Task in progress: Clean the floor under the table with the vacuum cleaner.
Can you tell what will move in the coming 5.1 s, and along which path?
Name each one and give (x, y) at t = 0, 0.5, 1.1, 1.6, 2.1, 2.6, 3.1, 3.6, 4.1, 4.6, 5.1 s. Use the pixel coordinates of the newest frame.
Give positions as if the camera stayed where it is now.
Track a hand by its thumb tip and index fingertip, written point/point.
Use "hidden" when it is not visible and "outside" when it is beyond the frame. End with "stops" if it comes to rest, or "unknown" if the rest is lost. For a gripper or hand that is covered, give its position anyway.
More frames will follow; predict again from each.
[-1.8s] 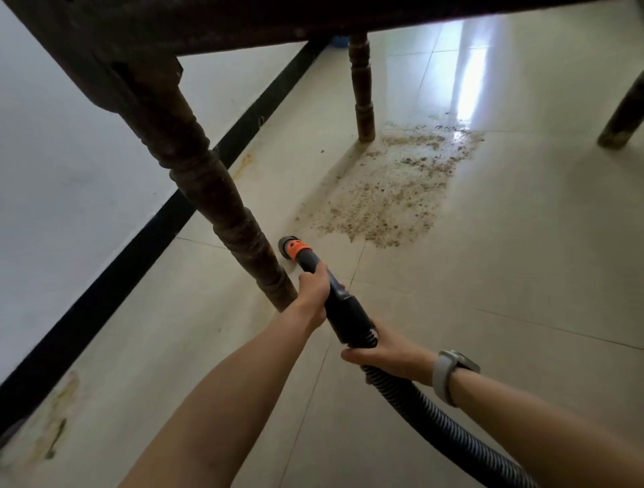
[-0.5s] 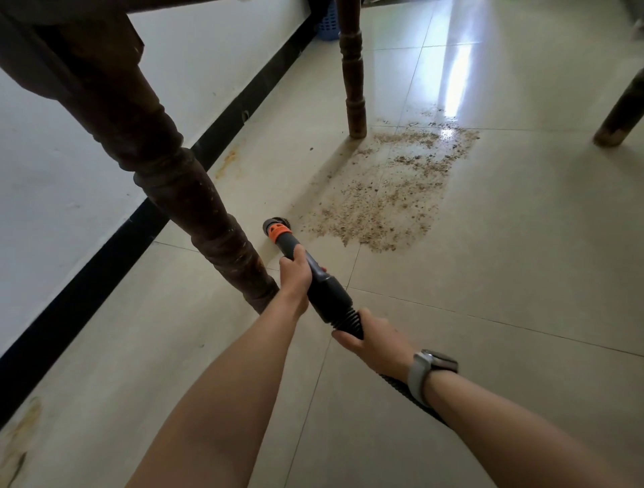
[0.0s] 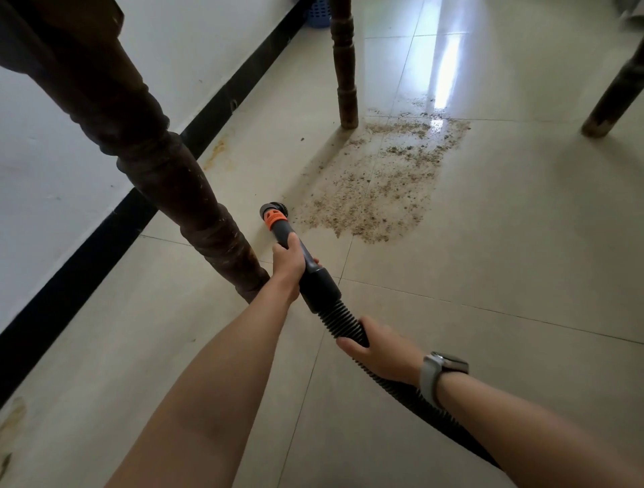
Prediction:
black vacuum hose with orange-collared handle and round nozzle: (307, 264) (325, 312) (320, 268) (335, 306) (327, 265) (344, 307) (336, 259) (337, 296) (343, 320) (341, 335) (336, 349)
left hand: (291, 233)/(291, 246) (314, 283)/(308, 290) (312, 236)/(307, 250) (327, 274)/(319, 280) (322, 233)/(315, 245) (339, 276)/(335, 282) (331, 228)/(326, 240) (337, 265)/(334, 272) (343, 283)/(339, 289) (347, 302)/(344, 301) (346, 323)/(339, 323)
right hand: (336, 338)/(348, 334) (355, 428)/(355, 417) (341, 352)/(352, 347) (355, 408)/(358, 398) (345, 346)/(357, 341) (358, 414)/(361, 409) (348, 341)/(361, 342) (346, 395)/(352, 385) (351, 429)/(356, 419) (400, 341)/(394, 346) (327, 282)/(333, 287)

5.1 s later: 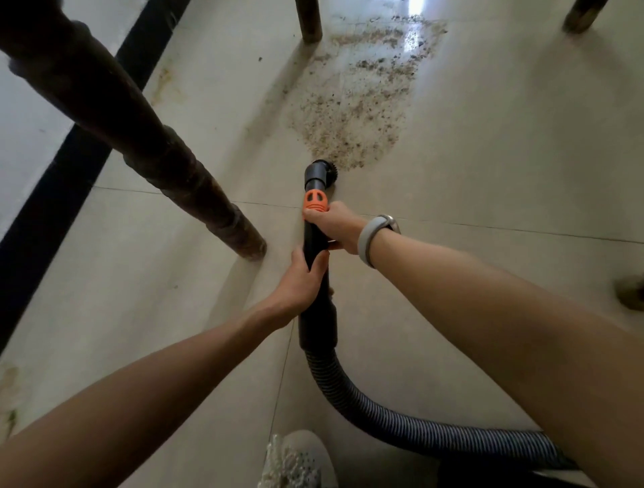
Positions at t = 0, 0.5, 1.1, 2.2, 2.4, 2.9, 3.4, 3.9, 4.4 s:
black vacuum hose with orange-collared handle and round nozzle: (317, 275) (317, 256) (324, 259) (388, 237) (402, 222) (394, 235) (359, 232) (297, 233) (313, 221)
left hand: (324, 248)/(317, 250) (331, 255)/(327, 262) (340, 260)/(336, 261) (398, 250)/(381, 250) (413, 232)/(397, 240) (404, 255)/(391, 258) (368, 246)/(361, 252) (300, 241)/(306, 252) (315, 225)/(321, 237)
right hand: (301, 211)/(308, 217) (297, 196)/(302, 207) (310, 207)/(310, 226) (390, 188)/(386, 206) (405, 169)/(399, 190) (395, 187)/(385, 205) (357, 184)/(351, 204) (292, 200)/(292, 208) (311, 187)/(312, 193)

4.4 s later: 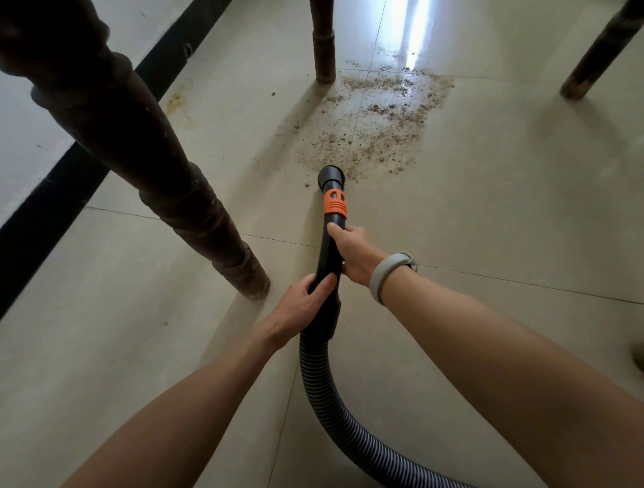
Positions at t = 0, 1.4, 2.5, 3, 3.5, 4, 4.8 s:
black vacuum hose with orange-collared handle and round nozzle: (328, 265) (449, 233) (413, 242) (407, 247) (429, 272) (391, 265) (375, 316)
left hand: (332, 270)/(337, 283) (447, 253)/(433, 272) (419, 283)/(407, 293) (420, 286)/(408, 294) (398, 354)/(377, 344) (314, 338)/(295, 296) (305, 365)/(292, 300)
right hand: (327, 228)/(326, 234) (459, 191)/(442, 208) (401, 213)/(398, 225) (392, 215)/(391, 228) (397, 248)/(402, 257) (366, 248)/(374, 246) (358, 360)/(377, 325)

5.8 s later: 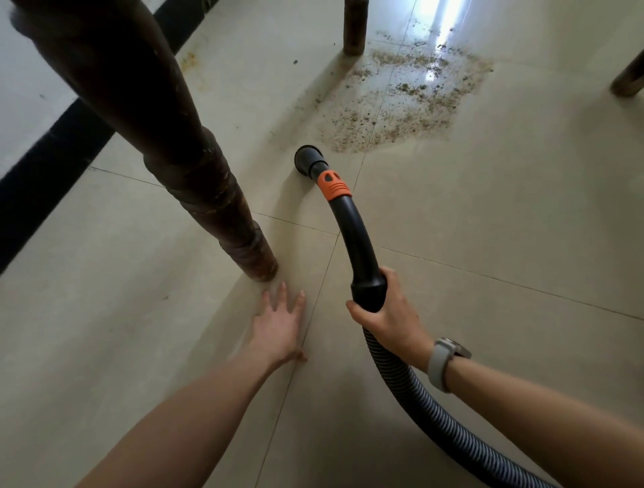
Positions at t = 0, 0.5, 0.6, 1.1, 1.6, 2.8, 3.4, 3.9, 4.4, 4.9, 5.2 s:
black vacuum hose with orange-collared handle and round nozzle: (359, 249) (291, 156) (278, 153) (313, 153) (383, 223) (380, 218) (393, 229) (400, 222) (444, 230) (419, 225) (421, 277)
left hand: (306, 351)/(300, 285) (306, 355)/(299, 286) (305, 354)/(299, 286) (298, 354)/(300, 285) (307, 329)/(302, 283) (342, 233)/(345, 245) (398, 205)/(381, 210) (407, 198)/(387, 202) (462, 216)/(437, 212) (437, 210)/(406, 205) (438, 261)/(407, 252)
right hand: (346, 301)/(366, 267) (283, 198)/(301, 176) (272, 195)/(290, 171) (309, 195)/(327, 168) (377, 273)/(394, 236) (372, 268)/(394, 231) (385, 299)/(401, 286) (388, 286)/(414, 280) (423, 302)/(443, 296) (395, 293)/(408, 286) (396, 367)/(399, 350)

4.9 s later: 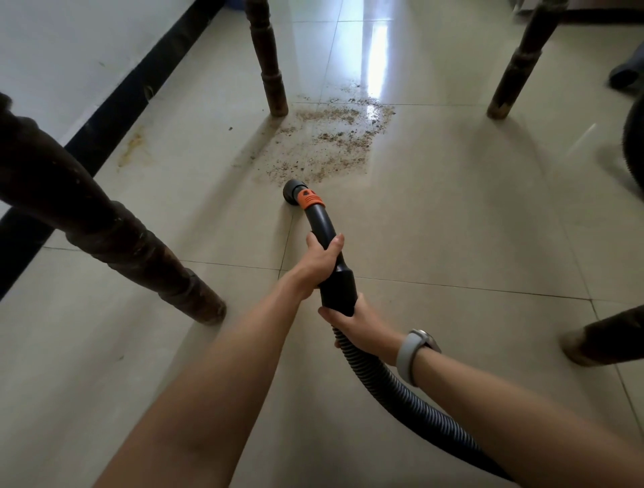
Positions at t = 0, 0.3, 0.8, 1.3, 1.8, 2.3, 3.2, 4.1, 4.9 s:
black vacuum hose with orange-collared handle and round nozzle: (331, 249) (334, 292) (338, 318) (387, 279) (412, 211) (399, 208) (351, 215) (296, 210) (306, 202)
left hand: (341, 233)/(323, 233) (345, 275)/(326, 273) (348, 301)/(324, 298) (405, 275)/(380, 264) (361, 250)/(346, 237) (320, 352)/(312, 296) (316, 351)/(314, 296) (299, 338)/(299, 298) (301, 337)/(299, 299)
right hand: (318, 310)/(334, 302) (321, 375)/(324, 359) (334, 413)/(328, 380) (364, 348)/(376, 337) (388, 258)/(413, 264) (379, 255)/(402, 258) (340, 266)/(366, 263) (304, 261)/(327, 249) (296, 248)/(317, 248)

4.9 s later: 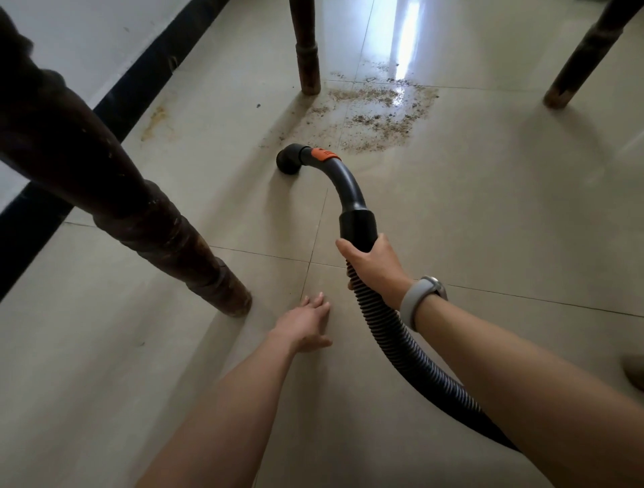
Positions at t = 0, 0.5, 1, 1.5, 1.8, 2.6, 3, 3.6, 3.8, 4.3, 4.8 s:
black vacuum hose with orange-collared handle and round nozzle: (349, 191) (336, 201) (444, 210) (395, 193) (401, 254) (385, 291) (386, 277) (389, 316) (406, 306) (440, 358) (486, 374)
left hand: (331, 337)/(328, 295) (326, 339)/(328, 295) (343, 345)/(339, 296) (337, 353)/(335, 309) (350, 318)/(338, 293) (379, 247)/(365, 256) (386, 246)/(373, 249) (376, 292)/(365, 284) (332, 285)/(313, 265) (292, 290)/(279, 267) (401, 349)/(390, 296)
right hand: (336, 242)/(356, 242) (348, 254)/(373, 240) (431, 271)/(463, 268) (391, 252)/(423, 241) (405, 325)/(435, 310) (385, 379)/(411, 350) (388, 357)/(410, 329) (381, 336)/(393, 318) (405, 326)/(414, 305) (447, 378)/(451, 354) (497, 396)/(500, 368)

